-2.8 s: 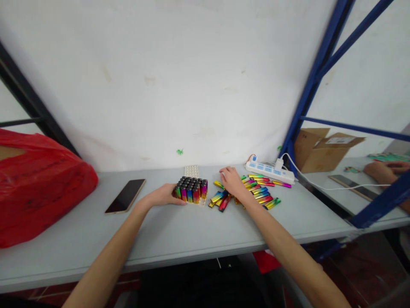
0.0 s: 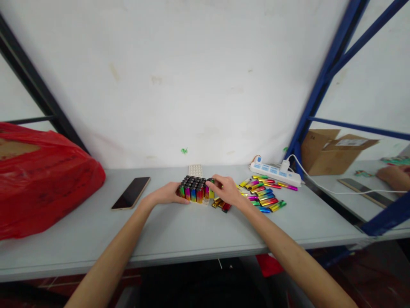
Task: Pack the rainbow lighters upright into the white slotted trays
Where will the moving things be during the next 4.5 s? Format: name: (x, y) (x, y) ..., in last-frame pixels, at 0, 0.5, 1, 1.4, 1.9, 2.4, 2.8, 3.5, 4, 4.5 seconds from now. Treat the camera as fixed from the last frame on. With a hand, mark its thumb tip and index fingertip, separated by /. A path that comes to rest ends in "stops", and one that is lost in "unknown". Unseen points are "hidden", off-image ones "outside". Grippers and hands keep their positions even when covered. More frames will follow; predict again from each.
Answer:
silver and gold lighter: hidden hidden hidden hidden (237, 173) (230, 171) (226, 177) (221, 178) (207, 192) (205, 197)
right hand: (207, 184)/(211, 188) (203, 193)/(206, 189) (214, 178)/(214, 178) (238, 182)/(242, 177) (231, 176)/(233, 175) (230, 163)/(226, 172) (223, 172)/(227, 181) (219, 170)/(215, 181) (207, 186)/(208, 185) (204, 196)/(208, 193)

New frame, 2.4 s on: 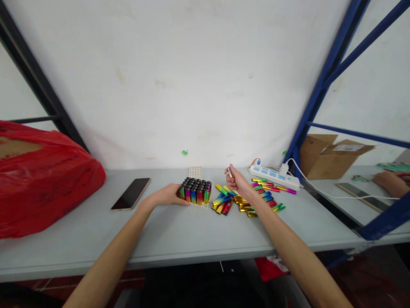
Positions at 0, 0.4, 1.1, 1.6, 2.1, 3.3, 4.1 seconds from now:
white slotted tray: (195, 172) (195, 172) (195, 172) (195, 172) (195, 172) (195, 172) (213, 174)
silver and gold lighter: (230, 174) (226, 180) (221, 180) (207, 194) (205, 199) (207, 200) (199, 195)
right hand: (230, 166)/(226, 175) (223, 174)/(227, 184) (220, 172)/(215, 183) (207, 188)/(208, 187) (204, 198)/(208, 195) (203, 166)/(209, 174) (220, 180)/(220, 180)

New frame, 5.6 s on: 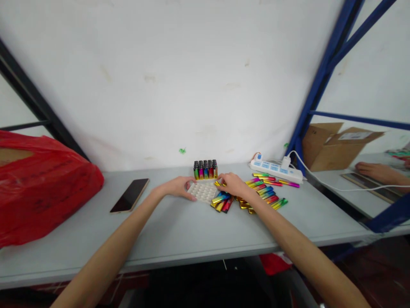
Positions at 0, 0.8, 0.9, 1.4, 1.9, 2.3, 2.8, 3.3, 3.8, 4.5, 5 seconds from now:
white slotted tray: (203, 192) (212, 190) stops
green and gold lighter: (220, 183) (226, 171) (228, 173) (227, 175) (226, 176) (224, 178) (211, 182) (203, 179) stops
silver and gold lighter: hidden hidden hidden hidden hidden hidden hidden hidden hidden (231, 181) (229, 171)
left hand: (195, 200)/(197, 184) (203, 200)/(202, 185) (203, 201)/(201, 186) (206, 201)/(204, 187) (205, 201)/(205, 185) (205, 200)/(205, 186) (205, 200)/(205, 184) (205, 200)/(202, 187) stops
right hand: (218, 187)/(217, 180) (222, 169)/(223, 174) (224, 166)/(223, 175) (221, 169)/(227, 179) unknown

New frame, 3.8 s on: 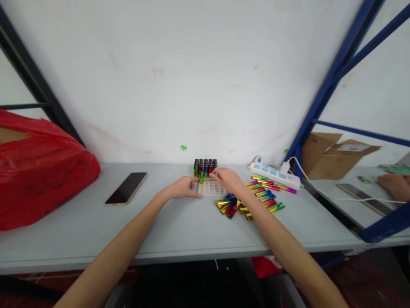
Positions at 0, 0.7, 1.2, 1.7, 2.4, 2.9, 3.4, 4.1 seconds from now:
silver and gold lighter: hidden (230, 182) (229, 172) (222, 171) (218, 175) (218, 174) (208, 180) (203, 179)
right hand: (212, 176)/(213, 176) (233, 185)/(232, 183) (227, 171)/(228, 172) (217, 167)/(219, 174) (212, 173)/(219, 182) (212, 172)/(213, 178) (205, 179)/(208, 183) (200, 180)/(204, 179)

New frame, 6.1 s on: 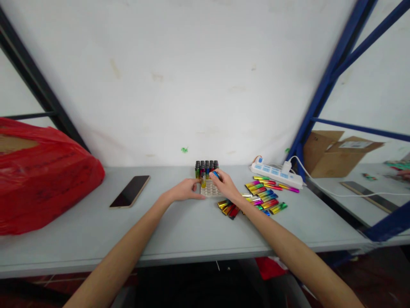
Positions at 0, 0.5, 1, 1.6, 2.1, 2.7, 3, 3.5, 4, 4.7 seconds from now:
blue and gold lighter: (217, 175) (218, 179) (209, 183) (203, 182) stops
blue and gold lighter: (226, 202) (226, 202) (226, 202) (226, 202) (226, 202) (221, 181) (220, 171) (218, 173) (215, 178) (217, 179)
right hand: (211, 174)/(211, 180) (212, 176)/(216, 184) (206, 180)/(211, 186) (201, 184)/(206, 183) (222, 197)/(221, 196) (217, 178)/(220, 179) (222, 168)/(224, 171) (215, 173)/(215, 174) (210, 176)/(212, 182) (211, 178)/(213, 183)

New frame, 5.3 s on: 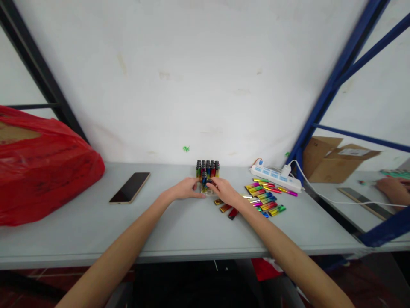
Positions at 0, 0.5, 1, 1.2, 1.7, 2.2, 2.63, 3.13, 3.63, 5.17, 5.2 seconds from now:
blue and gold lighter: (220, 201) (220, 201) (221, 198) (224, 192) (228, 163) (227, 171) (222, 180) (211, 185) (205, 186) stops
right hand: (207, 184)/(210, 187) (209, 190)/(209, 190) (219, 202)/(218, 199) (218, 192)/(219, 188) (230, 164)/(232, 162) (221, 169)/(220, 175) (215, 177)/(219, 186) (207, 182)/(212, 188) (205, 186)/(210, 188) unknown

